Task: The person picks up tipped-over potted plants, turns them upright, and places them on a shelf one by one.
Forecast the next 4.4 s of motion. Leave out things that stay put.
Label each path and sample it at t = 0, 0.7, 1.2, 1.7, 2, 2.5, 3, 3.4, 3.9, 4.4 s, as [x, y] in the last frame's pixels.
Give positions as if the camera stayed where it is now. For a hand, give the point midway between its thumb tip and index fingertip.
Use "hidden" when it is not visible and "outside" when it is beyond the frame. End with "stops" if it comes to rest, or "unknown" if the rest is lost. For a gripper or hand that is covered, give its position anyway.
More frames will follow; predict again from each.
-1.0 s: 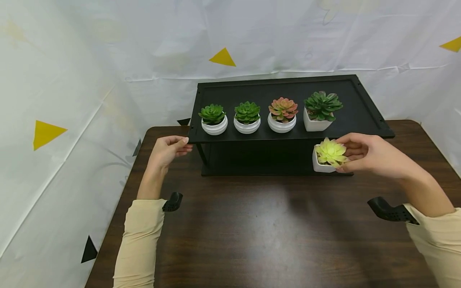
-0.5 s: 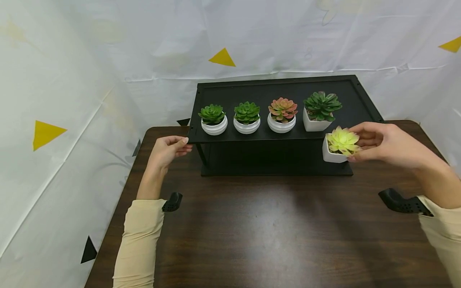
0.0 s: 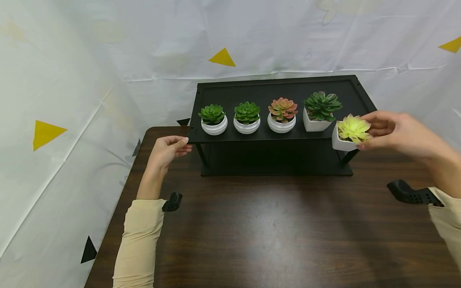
yellow-green succulent in a square white pot: [350, 134] [352, 123] [352, 120] [352, 117] [353, 116] stops
right hand: [352, 134] [353, 124] [354, 119] [354, 117] [355, 114] [355, 110] [356, 109] [355, 111] [358, 110] [364, 114]

